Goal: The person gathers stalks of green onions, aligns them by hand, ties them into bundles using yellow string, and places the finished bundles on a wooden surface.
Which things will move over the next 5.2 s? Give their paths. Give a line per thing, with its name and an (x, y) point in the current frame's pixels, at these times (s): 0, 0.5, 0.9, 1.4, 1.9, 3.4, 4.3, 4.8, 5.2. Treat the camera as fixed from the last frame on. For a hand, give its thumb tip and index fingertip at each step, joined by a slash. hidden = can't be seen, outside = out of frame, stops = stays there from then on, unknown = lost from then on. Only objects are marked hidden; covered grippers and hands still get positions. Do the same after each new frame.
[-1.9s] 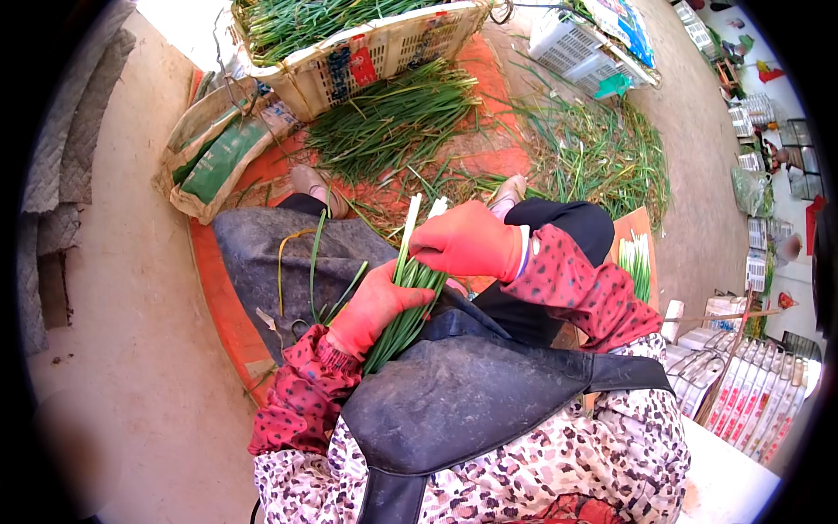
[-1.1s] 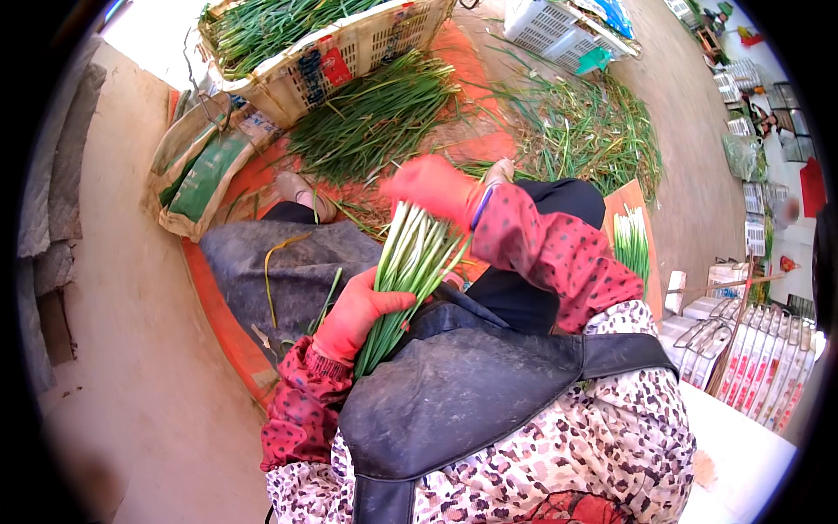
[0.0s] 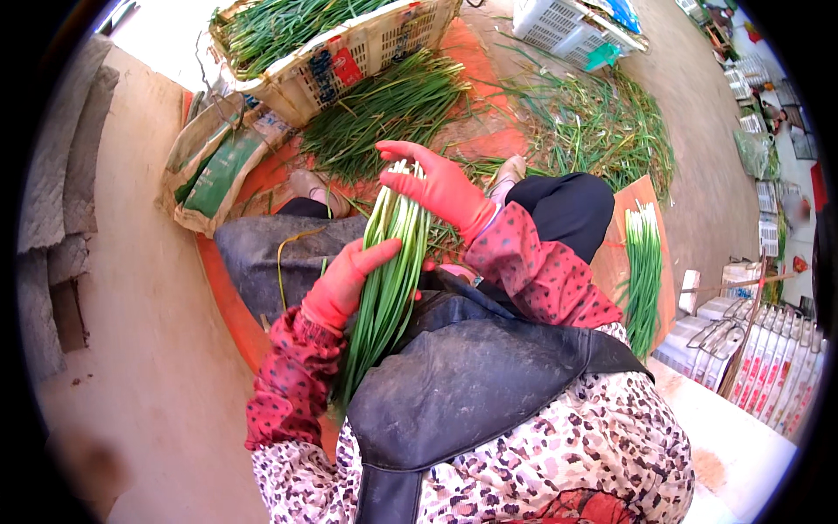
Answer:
large bunch of trimmed green onions: (389, 272) (447, 55) (406, 155) (416, 172) (447, 195) (404, 188) (420, 194) stops
left hand: (395, 240)/(418, 240) (306, 215)/(298, 215) (397, 157)/(454, 166) (421, 273)/(437, 253) (432, 279)/(444, 281) (400, 235)/(423, 267) (425, 266)/(434, 264) (411, 246)/(432, 287) (404, 243)/(432, 289)
right hand: (387, 177)/(383, 146) outside (406, 196)/(412, 194) (444, 251)/(429, 229) (639, 168)/(638, 155) (482, 246)/(468, 239) (421, 209)/(425, 214) (435, 191)/(433, 203) (446, 186)/(440, 195)

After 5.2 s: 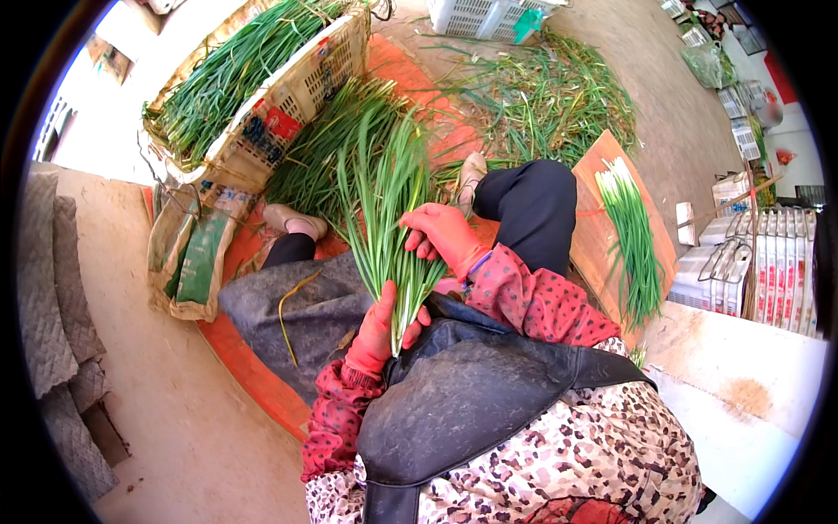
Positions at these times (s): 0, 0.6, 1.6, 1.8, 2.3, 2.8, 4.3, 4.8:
large bunch of trimmed green onions: (388, 225) (369, 226) (358, 228) (355, 223) (351, 224) (335, 223) (356, 235) (382, 257)
left hand: (383, 282)/(424, 316) (364, 264)/(404, 277) (387, 265)/(402, 266) (390, 269)/(406, 270) (387, 272)/(399, 279) (374, 252)/(379, 239) (391, 290)/(396, 281) (334, 312)/(333, 266)
right hand: (406, 215)/(405, 224) (381, 296)/(382, 298) (425, 362)/(429, 361) (433, 267)/(428, 252) (423, 337)/(432, 338) (401, 335)/(416, 339) (400, 257)/(408, 254) (394, 259)/(371, 237)

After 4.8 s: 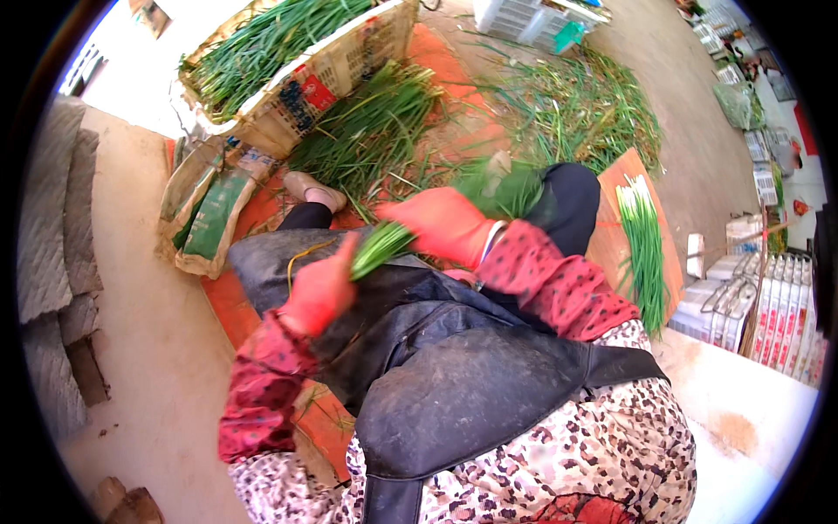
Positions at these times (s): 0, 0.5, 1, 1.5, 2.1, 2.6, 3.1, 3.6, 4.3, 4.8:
large bunch of trimmed green onions: (399, 233) (413, 168) (493, 206) (670, 220) (639, 240) (634, 254) (637, 270) stops
left hand: (341, 283)/(347, 236) (287, 219)/(287, 211) (388, 171)/(409, 150) (572, 200)/(577, 195) (605, 242)/(598, 243) (607, 249)/(608, 251) (606, 244)/(599, 241) (652, 232)/(664, 222) (623, 252)/(637, 228) (622, 253)/(635, 230)
right hand: (410, 237)/(391, 211) (310, 268)/(265, 194) (510, 231)/(509, 210) (665, 236)/(676, 232) (624, 232)/(642, 223) (619, 248)/(634, 226) (617, 240)/(644, 231) (615, 250)/(633, 241) (639, 308)/(639, 307) (642, 303)/(640, 307)

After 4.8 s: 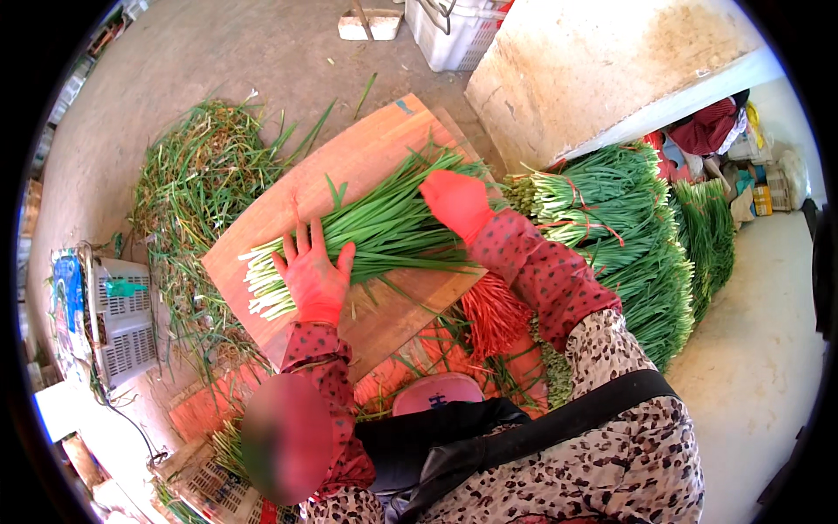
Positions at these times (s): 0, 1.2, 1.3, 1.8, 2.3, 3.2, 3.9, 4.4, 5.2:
small handful of green onion stalks: hidden hidden hidden hidden hidden hidden (270, 427) (262, 413) (283, 445)
right hand: (427, 190)/(435, 189) (443, 189)/(440, 183) (443, 184)/(443, 178) (425, 199)/(423, 190) (450, 199)/(438, 196) (261, 431)/(269, 424) (253, 410)/(256, 408) (255, 406)/(259, 405) (256, 433)/(264, 433)

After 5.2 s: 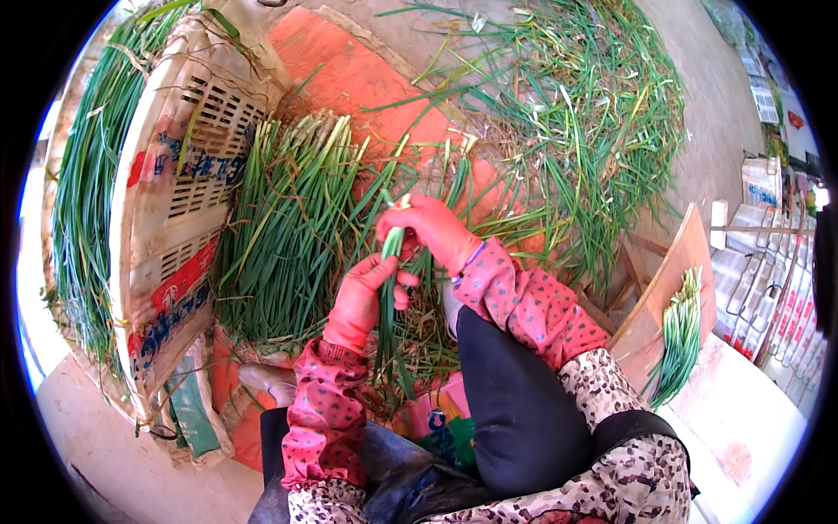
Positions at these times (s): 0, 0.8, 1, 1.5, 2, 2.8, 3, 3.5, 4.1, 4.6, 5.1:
small handful of green onion stalks: (389, 272) (372, 205) (371, 214) (360, 262) (367, 249) (332, 177) (339, 169) (179, 310) (295, 272) (312, 207) (356, 196)
left hand: (395, 259)/(410, 259) (378, 202)/(368, 187) (382, 219)/(381, 213) (381, 252)/(387, 252) (384, 248)/(390, 248) (356, 171)/(361, 165) (366, 153)/(368, 144) (42, 266)/(71, 223) (307, 249)/(305, 249) (332, 201)/(329, 195) (380, 194)/(375, 183)
right hand: (389, 216)/(383, 224) (394, 180)/(392, 177) (416, 170)/(415, 167) (381, 204)/(378, 205) (420, 105)/(429, 115) (383, 202)/(392, 189) (353, 194)/(358, 186) (375, 258)/(377, 252) (370, 133)/(375, 132) (399, 130)/(402, 144) (433, 149)/(425, 159)

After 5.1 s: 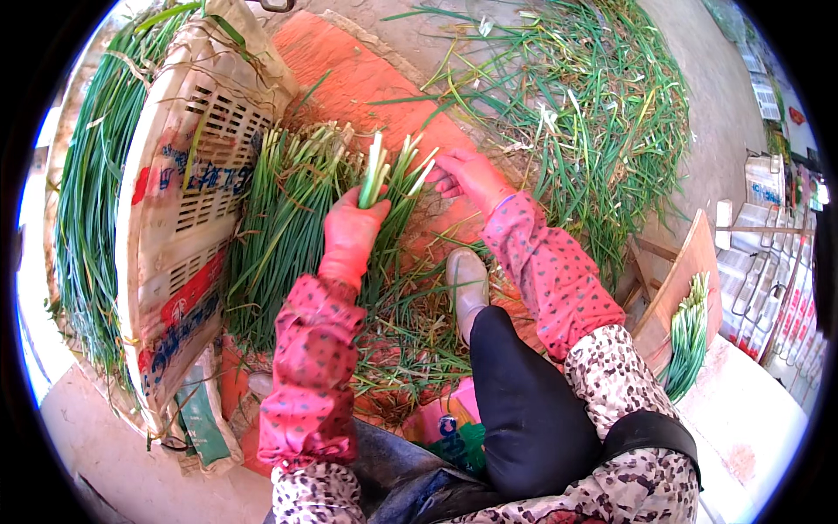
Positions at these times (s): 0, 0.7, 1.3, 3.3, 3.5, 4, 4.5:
small handful of green onion stalks: (367, 203) (282, 303) (313, 313) (367, 257) (378, 272) (346, 293) (391, 233)
left hand: (391, 201)/(386, 190) (296, 276)/(303, 268) (334, 297)/(332, 272) (390, 242)/(396, 241) (399, 264)/(401, 260) (368, 290)/(366, 288) (399, 244)/(394, 222)
right hand: (443, 155)/(436, 165) (492, 174)/(494, 166) (504, 186)/(505, 179) (404, 232)/(394, 233) (405, 264)/(407, 265) (488, 151)/(485, 147) (434, 200)/(436, 200)

